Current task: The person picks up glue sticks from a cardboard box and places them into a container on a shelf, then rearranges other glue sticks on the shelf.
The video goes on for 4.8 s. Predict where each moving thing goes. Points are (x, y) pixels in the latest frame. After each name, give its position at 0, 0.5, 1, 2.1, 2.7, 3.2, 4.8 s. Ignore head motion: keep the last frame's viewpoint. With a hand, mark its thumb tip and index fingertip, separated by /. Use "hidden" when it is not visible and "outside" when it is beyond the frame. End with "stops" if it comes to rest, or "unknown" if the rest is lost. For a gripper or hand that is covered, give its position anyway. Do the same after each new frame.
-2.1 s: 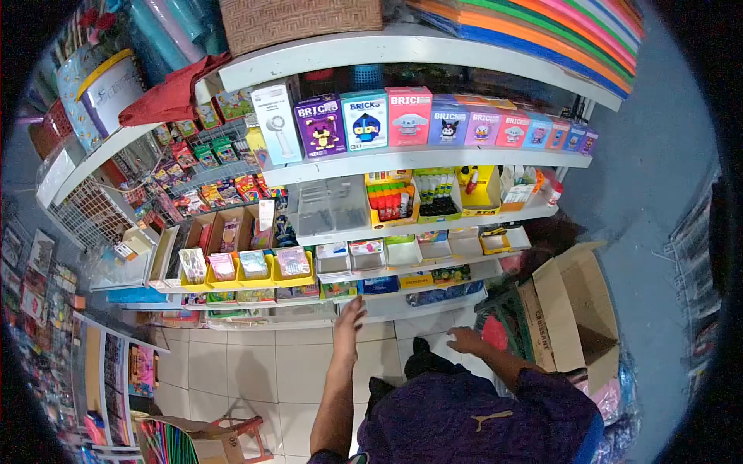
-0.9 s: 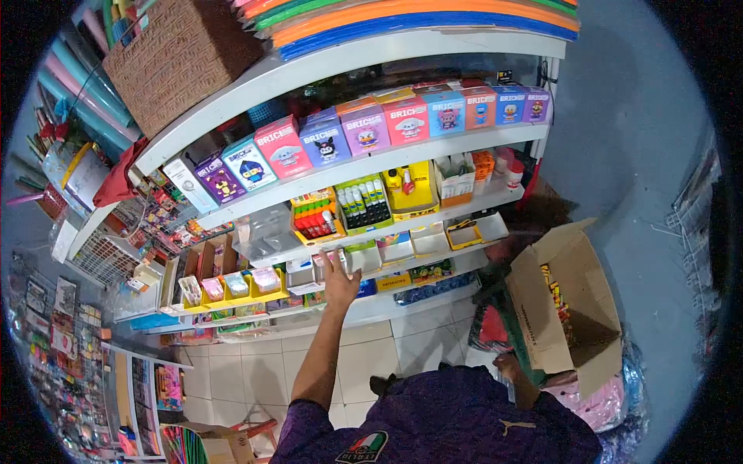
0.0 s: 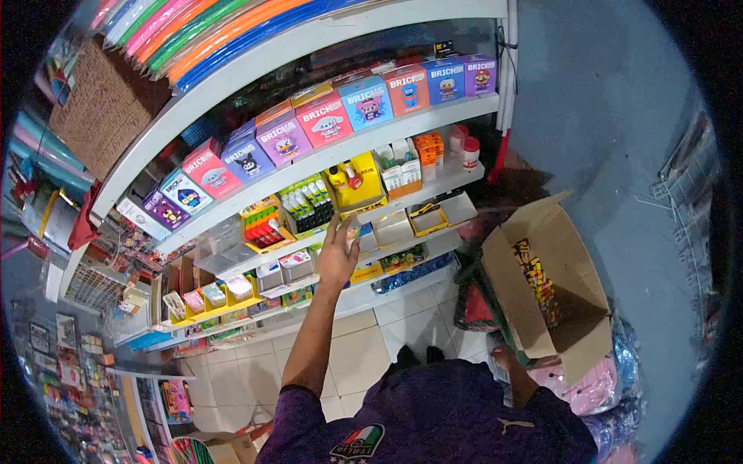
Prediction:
left hand: (357, 244)/(349, 222) (365, 237)/(360, 214) (373, 258)/(369, 241) (408, 373)/(400, 371) (411, 375)/(404, 374) (417, 374)/(408, 374) (423, 375)/(416, 374)
right hand: (490, 356)/(490, 352) (485, 362)/(485, 357) (486, 327)/(489, 322) (527, 292)/(527, 292) (525, 291)/(528, 292) (530, 292)/(536, 291) (526, 294)/(535, 286)

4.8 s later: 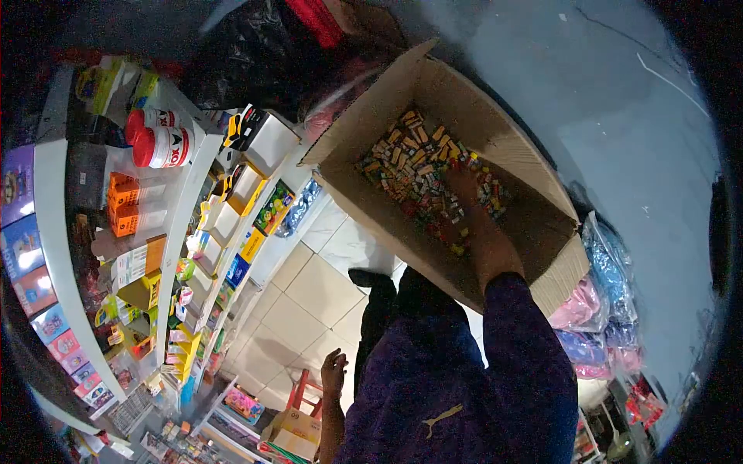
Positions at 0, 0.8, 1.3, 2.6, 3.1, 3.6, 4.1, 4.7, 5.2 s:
bunch of yellow glue sticks: hidden (470, 164) (471, 169) (380, 261) (368, 295) (363, 313) (351, 314) (341, 321) (325, 366)
left hand: (343, 356)/(340, 350) (338, 342)/(335, 335) (344, 350)/(341, 345) (328, 274)/(361, 249) (365, 292)/(342, 258) (364, 295)/(356, 281) (354, 302)/(329, 284) (341, 310)/(326, 287) (299, 356)/(301, 333)
right hand: (448, 174)/(458, 158) (453, 174)/(464, 161) (466, 171)/(483, 168) (365, 280)/(383, 240) (363, 314)/(355, 287) (361, 328)/(354, 310) (359, 299)/(345, 309) (353, 332)/(351, 324) (341, 395)/(335, 361)

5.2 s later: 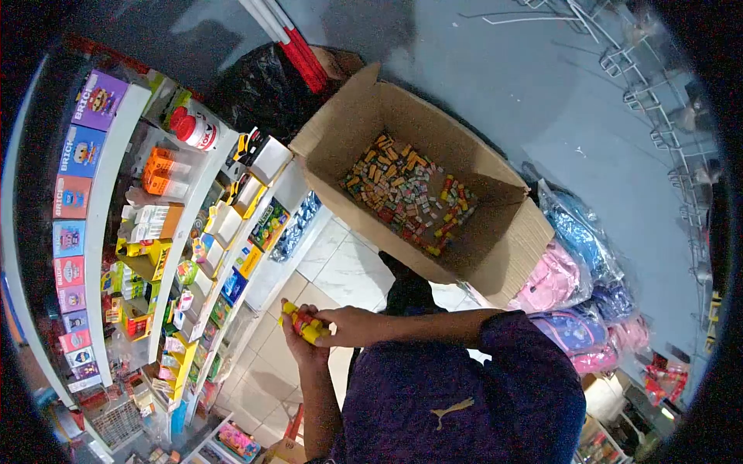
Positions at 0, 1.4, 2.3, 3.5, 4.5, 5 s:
bunch of yellow glue sticks: (305, 324) (297, 294) (259, 396) (220, 422) (200, 428) (197, 430)
yellow glue stick with red label: hidden (305, 283) (249, 389) (206, 408) (187, 419) (155, 408)
left hand: (282, 314)/(286, 297) (276, 286)/(287, 267) (249, 392)/(242, 378) (209, 420)/(204, 412) (191, 426)/(188, 418) (190, 429)/(185, 421)
right hand: (318, 347)/(315, 321) (305, 292)/(312, 277) (255, 396)/(250, 384) (204, 407)/(198, 399) (182, 418)/(177, 410) (154, 407)/(148, 399)

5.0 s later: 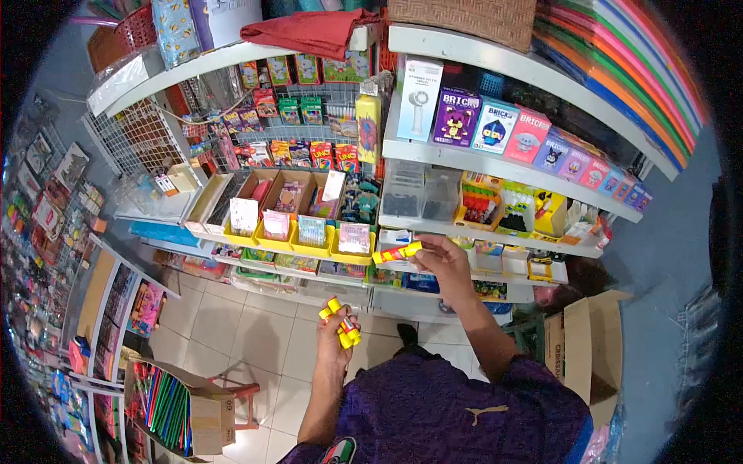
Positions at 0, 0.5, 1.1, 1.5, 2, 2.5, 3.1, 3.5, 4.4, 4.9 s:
bunch of yellow glue sticks: (341, 324) (333, 330) (324, 337) (317, 334) (317, 332) (317, 333) (316, 332) (316, 328) (320, 330) (324, 331)
yellow glue stick with red label: (397, 252) (397, 229) (402, 184) (394, 184) (393, 186) (392, 185) (393, 184) (391, 189) stops
left hand: (342, 312)/(335, 296) (331, 318)/(325, 305) (322, 324)/(317, 313) (314, 322)/(309, 311) (314, 319)/(311, 311) (314, 321)/(310, 311) (306, 320)/(310, 307) (298, 316)/(309, 300) (298, 318)/(312, 301) (302, 319)/(315, 303)
right hand: (420, 254)/(418, 240) (416, 234)/(418, 218) (407, 188)/(405, 176) (400, 183)/(400, 169) (401, 183)/(399, 171) (397, 184)/(396, 174) (397, 178)/(398, 168) (397, 183)/(399, 171) (394, 182)/(400, 174) (392, 190)/(394, 181)

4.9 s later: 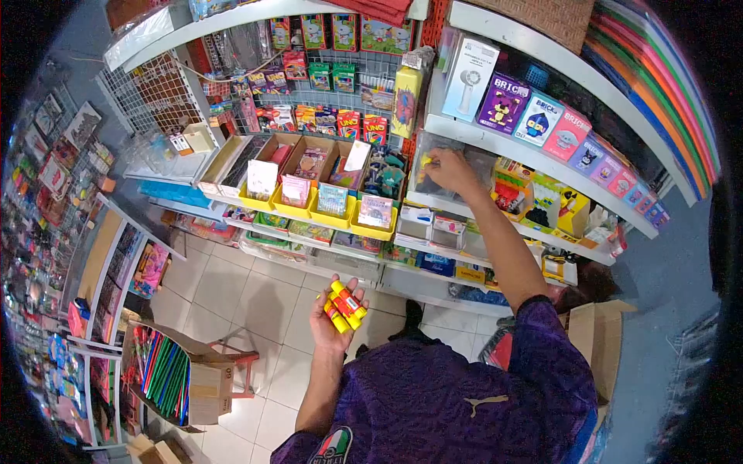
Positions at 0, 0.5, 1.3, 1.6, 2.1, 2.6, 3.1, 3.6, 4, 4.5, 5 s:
bunch of yellow glue sticks: (344, 306) (354, 304) (360, 307) (357, 306) (366, 314) (358, 306) (362, 301) (356, 309) stops
yellow glue stick with red label: hidden hidden hidden hidden (381, 301) (374, 271) (381, 265) (440, 184) (439, 163) (434, 168) (432, 169)
left hand: (322, 292)/(337, 276) (334, 289)/(349, 274) (341, 291)/(356, 277) (344, 295)/(353, 274) (375, 299)/(373, 282) (354, 283)/(360, 272) (368, 281)/(365, 272) (362, 291)/(358, 282) (363, 291)/(358, 282) stops
right hand: (427, 167)/(429, 158) (425, 173)/(429, 161) (425, 172)/(429, 164) (424, 184)/(428, 171) (371, 289)/(366, 281) (389, 256)/(386, 251) (393, 259)/(387, 247) (445, 192)/(451, 178) (442, 165)/(446, 154) (435, 164)/(440, 153) (437, 160)/(441, 157)

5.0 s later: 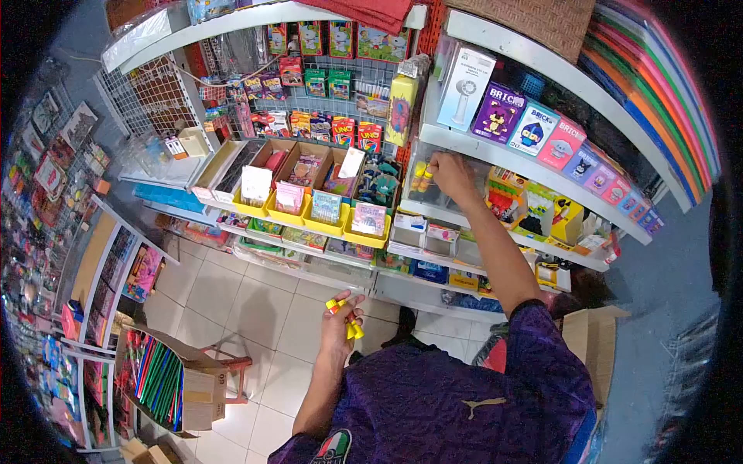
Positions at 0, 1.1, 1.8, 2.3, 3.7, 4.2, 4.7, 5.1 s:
bunch of yellow glue sticks: (346, 319) (343, 310) (341, 299) (360, 304) (348, 315) stops
yellow glue stick with red label: hidden (353, 309) (365, 271) (384, 304) (433, 177) stops
left hand: (352, 303)/(348, 293) (325, 285)/(345, 270) (352, 281)/(352, 275) (380, 292)/(381, 287) (364, 299)/(362, 290) stops
right hand: (431, 169)/(435, 165) (368, 271)/(365, 264) (386, 273)/(383, 264) (384, 293)/(378, 281) (440, 171)/(439, 160) (440, 169)/(440, 159) (436, 166)/(439, 163) (434, 173)/(441, 171)

